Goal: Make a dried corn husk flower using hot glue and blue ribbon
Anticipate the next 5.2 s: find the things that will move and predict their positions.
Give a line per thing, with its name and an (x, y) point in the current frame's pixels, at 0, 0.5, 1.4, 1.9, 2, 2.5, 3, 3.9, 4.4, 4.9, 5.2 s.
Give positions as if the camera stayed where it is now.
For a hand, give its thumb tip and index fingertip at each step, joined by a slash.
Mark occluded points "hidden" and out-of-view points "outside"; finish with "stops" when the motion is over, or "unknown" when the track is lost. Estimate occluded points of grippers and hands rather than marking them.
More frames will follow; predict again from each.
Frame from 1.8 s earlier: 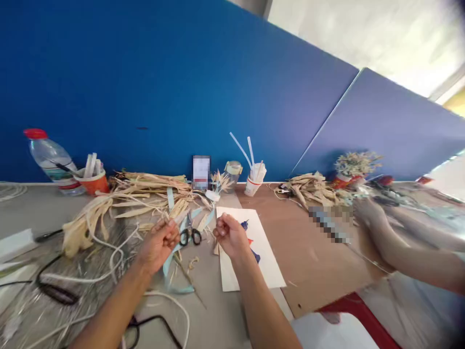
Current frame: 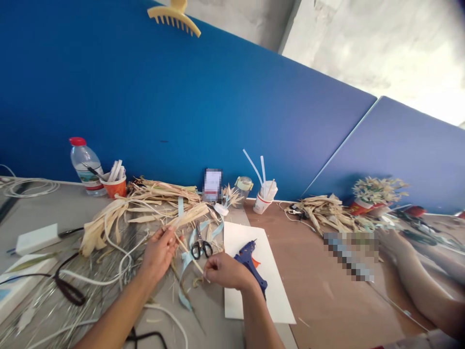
thin wooden stick: (193, 259) (180, 272) (211, 249) (212, 258) (212, 260) (213, 271) (215, 274) (211, 270) (217, 274) (207, 271) (211, 274)
small corn husk strip: (171, 229) (182, 243) (195, 241) (196, 243) (196, 243) (200, 250) (202, 252) (198, 248) (201, 252) (195, 237) (202, 247)
long light blue ribbon: (185, 262) (176, 283) (194, 281) stops
left hand: (177, 228)/(172, 234) (182, 230)/(176, 241) (193, 238)/(191, 242) (198, 241)/(194, 252) (198, 243)/(195, 254) (203, 252)/(201, 262) (200, 251)/(197, 260) (199, 246)/(194, 259) (200, 253)/(192, 260) (195, 241)/(193, 249) (200, 247)/(197, 253)
right hand: (209, 276)/(208, 282) (192, 249)/(192, 250) (210, 241)/(207, 231) (201, 242)/(197, 259) (201, 241)/(198, 261) (203, 246)/(209, 266) (206, 242)/(211, 266) (202, 237)/(199, 265) (209, 241)/(214, 265) (208, 239)/(204, 245) (204, 244)/(211, 248)

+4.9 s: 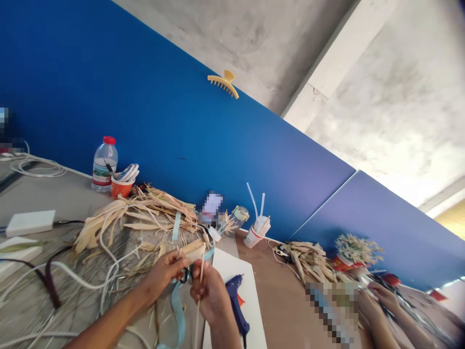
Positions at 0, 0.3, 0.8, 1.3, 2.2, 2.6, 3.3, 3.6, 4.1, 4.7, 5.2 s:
small corn husk strip: (193, 255) (198, 268) (199, 265) (198, 270) (197, 270) (194, 267) stops
left hand: (193, 259)/(187, 267) (196, 266)/(190, 273) (194, 262)/(190, 269) (195, 266)/(194, 268) (197, 266)/(193, 271) (196, 261)/(190, 265) (196, 263)/(191, 264) (197, 262)/(191, 263) (196, 263)/(191, 264) (198, 264)/(193, 263) (193, 269)/(193, 267)
right hand: (208, 260)/(199, 266) (201, 264)/(205, 271) (207, 261)/(208, 270) (203, 265)/(204, 270) (202, 264)/(203, 271) (197, 270)/(200, 271) (196, 268)/(200, 270) (196, 270)/(199, 269) (196, 267)/(199, 271) stops

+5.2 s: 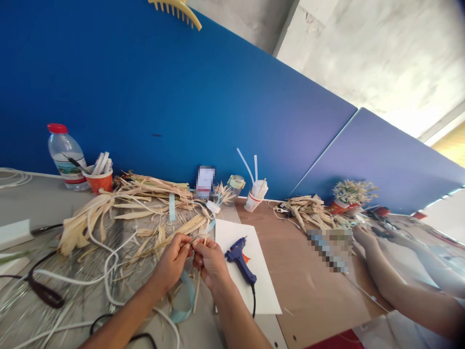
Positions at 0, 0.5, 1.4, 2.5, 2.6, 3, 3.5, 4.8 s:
thin wooden stick: (199, 269) (199, 268) (214, 252) (211, 256) (212, 256) (215, 256) (205, 266) (209, 260)
right hand: (193, 242)/(196, 247) (192, 242)/(196, 247) (208, 234)/(204, 237) (202, 234)/(202, 238) (205, 235)/(205, 238) (204, 238)/(205, 239) (193, 242)/(198, 243) (198, 244)/(199, 242)

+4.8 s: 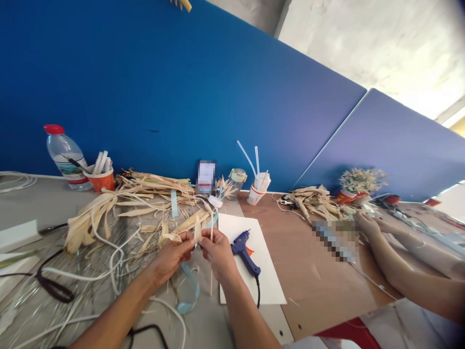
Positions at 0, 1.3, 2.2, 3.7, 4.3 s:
thin wooden stick: (211, 254) (212, 258) (212, 257) (223, 251) (215, 257)
small corn husk strip: (195, 233) (192, 236) (193, 237) (193, 238) (192, 243)
left hand: (198, 238)/(194, 246) (197, 239)/(193, 247) (198, 242)/(195, 251) (197, 249)/(188, 253) (201, 252)/(196, 255)
right hand: (200, 239)/(201, 237) (197, 241)/(200, 247) (199, 247)/(200, 251) (213, 227)/(217, 236) (198, 244)/(204, 245)

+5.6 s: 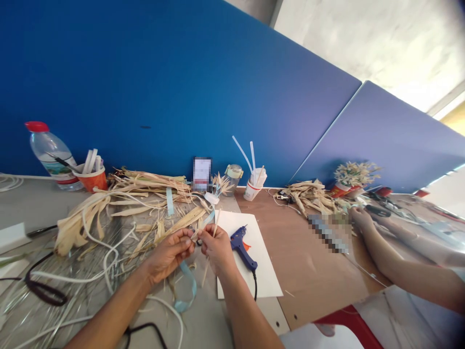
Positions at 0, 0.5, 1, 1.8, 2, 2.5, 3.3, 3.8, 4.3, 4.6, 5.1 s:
thin wooden stick: (210, 249) (209, 249) (209, 249) (203, 248) (204, 246) (208, 248) (212, 247) (211, 249) (207, 254) (209, 245) (208, 267)
small corn husk strip: (195, 237) (195, 236) (194, 236) (191, 228) (192, 230) (194, 234) (195, 234) (194, 233) (192, 231) (179, 228) (173, 226)
left hand: (194, 240)/(193, 236) (195, 242)/(192, 238) (195, 241)/(192, 240) (187, 232)/(185, 233) (190, 234)/(187, 238) (194, 238)/(189, 240) (193, 240)/(187, 237) (190, 240)/(187, 237) (187, 240)/(183, 237) (183, 236)/(177, 236) (179, 233)/(174, 233)
right hand: (199, 231)/(205, 235) (199, 231)/(203, 235) (197, 231)/(203, 235) (208, 231)/(202, 224) (201, 229)/(199, 227) (201, 228)/(202, 233) (202, 228)/(203, 231) (204, 226)/(206, 231) (212, 221)/(216, 227) (218, 220)/(209, 220) (199, 238)/(199, 230)

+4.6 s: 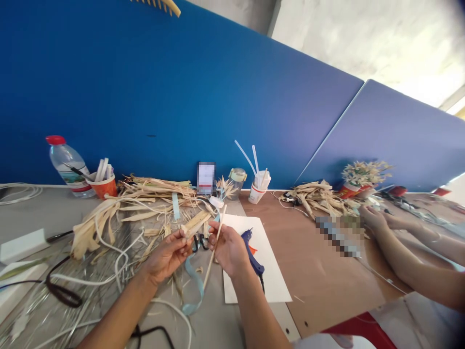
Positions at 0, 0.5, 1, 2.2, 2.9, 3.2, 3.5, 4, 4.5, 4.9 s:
blue hot glue gun: (249, 249) (249, 249) (237, 249) (213, 238) (209, 243) stops
thin wooden stick: (214, 247) (215, 270) (208, 281) stops
small corn husk strip: (185, 232) (180, 229) (180, 230) (175, 228) stops
left hand: (189, 240)/(184, 240) (185, 237)/(181, 237) (185, 240)/(182, 237) (180, 236)/(175, 235) stops
right hand: (224, 223)/(214, 223) (206, 242)/(205, 233) (237, 240)/(237, 237) (205, 256)/(203, 247) (203, 256)/(202, 255) stops

